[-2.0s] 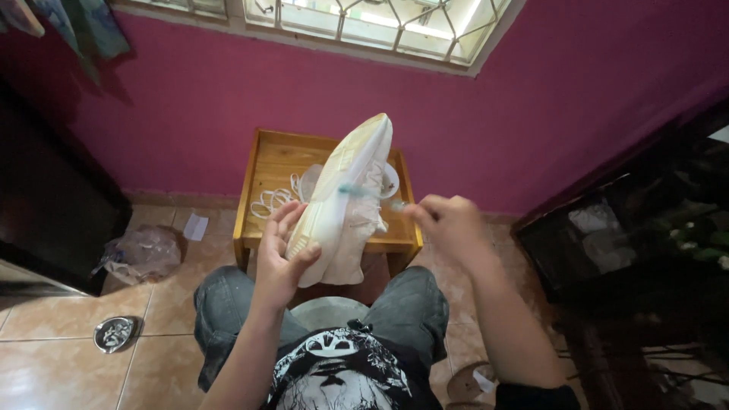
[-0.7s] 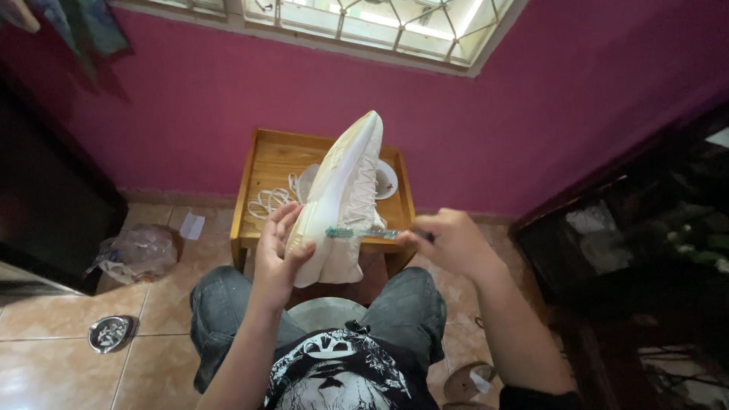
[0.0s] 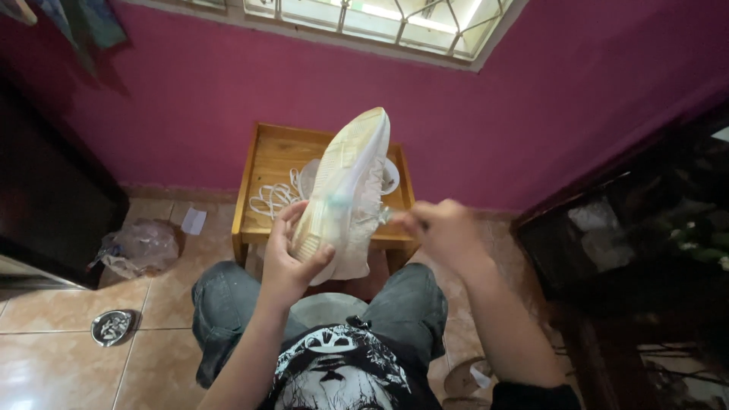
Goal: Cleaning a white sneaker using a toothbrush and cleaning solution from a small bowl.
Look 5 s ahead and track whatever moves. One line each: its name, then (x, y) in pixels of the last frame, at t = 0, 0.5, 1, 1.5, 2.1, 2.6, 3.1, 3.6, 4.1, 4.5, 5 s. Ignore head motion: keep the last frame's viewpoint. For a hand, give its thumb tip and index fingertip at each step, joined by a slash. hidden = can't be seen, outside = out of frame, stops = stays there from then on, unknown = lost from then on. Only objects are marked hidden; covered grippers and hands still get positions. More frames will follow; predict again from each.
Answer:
white sneaker: (343, 198) (324, 178) (333, 185) (345, 197) (349, 200) (356, 202) (340, 200) (347, 213) stops
green toothbrush: (376, 212) (374, 214) (383, 197) (365, 238) (402, 180) (415, 181) (381, 225) (371, 230) (340, 253) (369, 229) (347, 250)
left hand: (339, 252)/(306, 205) (339, 248)/(291, 199) (342, 252)/(295, 197) (337, 248)/(305, 205) (324, 241)/(304, 206) (326, 238)/(306, 205) (315, 237)/(288, 211) (323, 245)/(299, 218) (325, 246)/(299, 219) stops
right hand: (398, 225)/(414, 229) (399, 226)/(412, 227) (406, 211)/(418, 215) (387, 248)/(402, 255) (381, 231)/(401, 222) (385, 216)/(401, 225) (402, 247)/(398, 273) (386, 254)/(383, 252) (353, 272)/(353, 265) (386, 256)/(382, 249) (360, 271)/(360, 263)

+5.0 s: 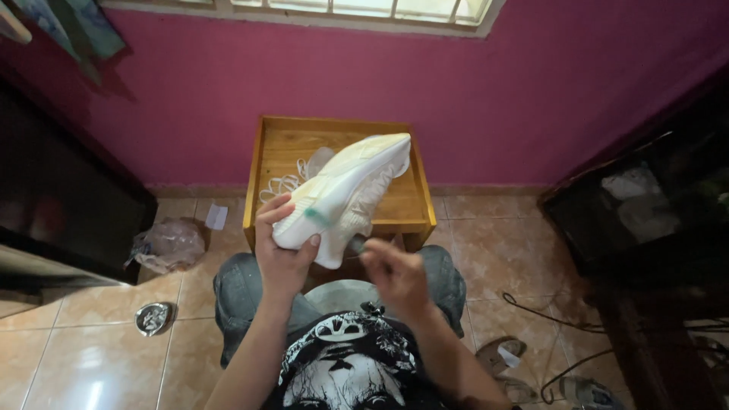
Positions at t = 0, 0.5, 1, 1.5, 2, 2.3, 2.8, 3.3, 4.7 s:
white sneaker: (343, 197) (341, 197) (340, 200) (336, 201) (338, 203) (335, 199) (335, 202) (333, 202) (326, 193)
green toothbrush: (345, 235) (351, 220) (343, 234) (338, 232) (360, 211) (355, 216) (363, 212) (356, 216) (345, 234)
left hand: (324, 235)/(294, 208) (322, 233)/(292, 207) (326, 234)/(295, 207) (320, 223)/(292, 199) (330, 228)/(303, 203) (331, 230)/(299, 200) (339, 233)/(306, 201) (327, 231)/(294, 201) (304, 223)/(275, 198)
right hand: (360, 256)/(360, 248) (368, 247)/(368, 243) (357, 255)/(358, 249) (351, 252)/(352, 246) (373, 234)/(373, 231) (372, 238)/(373, 240) (379, 232)/(378, 232) (375, 239)/(376, 239) (360, 250)/(363, 251)

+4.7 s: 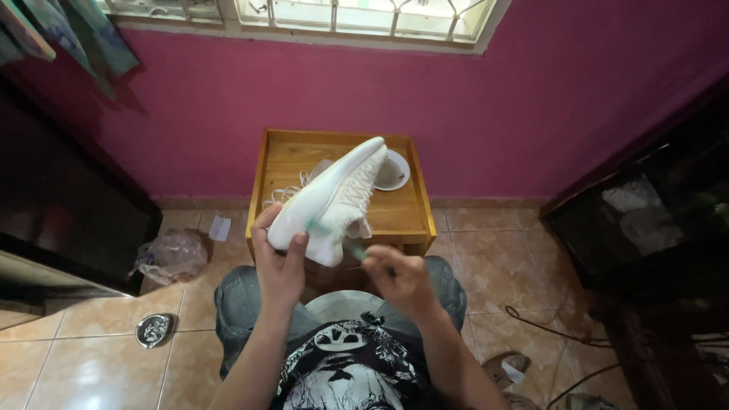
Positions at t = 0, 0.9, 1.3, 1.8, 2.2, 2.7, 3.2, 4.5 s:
white sneaker: (328, 204) (341, 213) (340, 212) (342, 213) (343, 211) (344, 214) (346, 218) (338, 230)
green toothbrush: (346, 244) (368, 216) (362, 227) (338, 249) (341, 246) (386, 213) (364, 224) (356, 231)
left hand: (307, 232)/(279, 209) (321, 235)/(294, 207) (323, 238)/(297, 210) (323, 238)/(298, 210) (321, 236)/(296, 209) (326, 238)/(300, 210) (324, 236)/(301, 211) (338, 245)/(310, 213)
right hand: (361, 260)/(364, 260) (381, 238)/(376, 238) (375, 248)/(374, 249) (353, 272)/(355, 268) (357, 268)/(357, 261) (400, 233)/(396, 235) (374, 245)/(376, 241) (373, 251)/(373, 251)

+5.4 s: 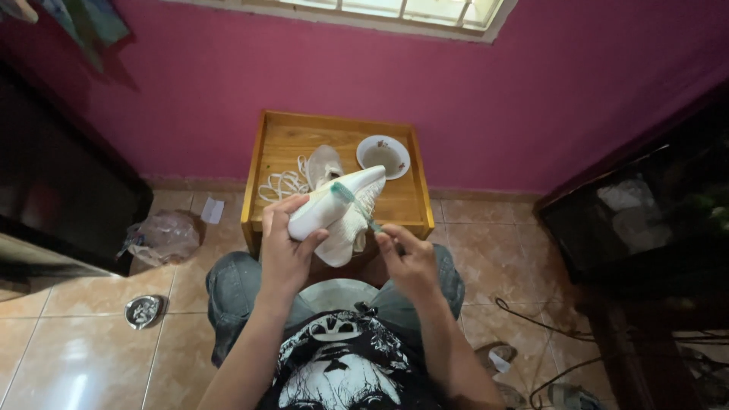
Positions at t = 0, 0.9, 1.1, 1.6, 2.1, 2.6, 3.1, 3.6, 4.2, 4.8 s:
white sneaker: (339, 213) (331, 200) (330, 198) (330, 198) (348, 216) (358, 221) (345, 227) stops
green toothbrush: (366, 216) (364, 213) (339, 242) (359, 221) (416, 201) (430, 201) (374, 216) (358, 245) (368, 236) (377, 234)
left hand: (337, 230)/(308, 196) (310, 224)/(288, 198) (300, 222)/(280, 198) (309, 225)/(282, 197) (316, 226)/(303, 197) (351, 254)/(323, 204) (338, 239)/(313, 195) (347, 247)/(325, 204) (353, 249)/(334, 205) (346, 249)/(327, 206)
right hand: (380, 234)/(376, 236) (381, 235)/(377, 237) (353, 260)/(355, 254) (376, 241)/(375, 239) (390, 228)/(382, 237) (386, 234)/(386, 232) (386, 231)/(390, 261) (377, 254)/(391, 274) (394, 250)/(398, 270) (397, 240)/(402, 262)

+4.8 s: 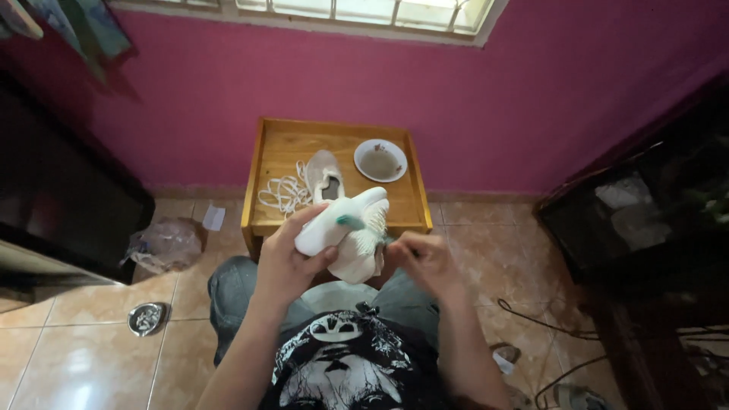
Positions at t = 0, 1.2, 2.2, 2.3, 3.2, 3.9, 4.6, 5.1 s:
white sneaker: (345, 232) (346, 216) (343, 231) (340, 233) (339, 225) (337, 251) (330, 237) (320, 225)
green toothbrush: (374, 236) (380, 220) (361, 245) (366, 241) (362, 248) (469, 190) (461, 195) (429, 208)
left hand: (343, 251)/(324, 208) (320, 271)/(305, 216) (342, 254)/(320, 207) (338, 246)/(318, 204) (323, 258)/(309, 204) (247, 286)/(260, 221) (245, 244)/(238, 212) (306, 301)/(248, 203)
right hand: (393, 241)/(399, 263) (401, 239)/(394, 244) (384, 258)/(386, 257) (387, 253)/(389, 249) (383, 259)/(385, 258) (467, 214)/(445, 217) (465, 216)/(440, 217) (432, 229)/(401, 219)

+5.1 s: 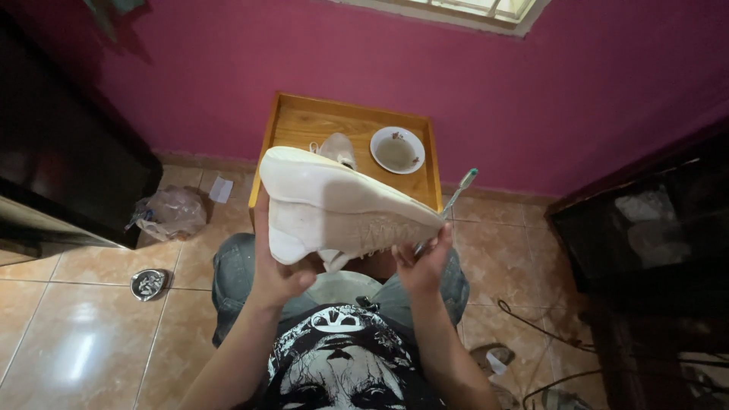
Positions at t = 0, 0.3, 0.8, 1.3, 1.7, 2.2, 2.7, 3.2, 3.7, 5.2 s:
white sneaker: (339, 211) (343, 215) (350, 214) (336, 219) (296, 225) (288, 238) (282, 242) (292, 247) (292, 242) (300, 246)
green toothbrush: (450, 204) (436, 201) (435, 212) (393, 189) (423, 199) (403, 218) (386, 253) (390, 264) (399, 256) (397, 250)
left hand: (322, 288)/(271, 180) (319, 239)/(284, 180) (317, 220)/(314, 203) (305, 225)/(317, 214) (334, 219)/(305, 231) (347, 230)/(309, 236) (351, 238)/(315, 249) (359, 249)/(322, 256) (363, 250)/(329, 253) (356, 236)/(320, 248)
right hand: (451, 226)/(419, 212) (443, 216)/(415, 224) (429, 227)/(410, 239) (398, 218)/(378, 227) (435, 209)/(415, 215) (412, 215)/(412, 235) (390, 241)/(402, 248) (395, 254)/(411, 257) (406, 242)/(421, 254) (399, 242)/(413, 249)

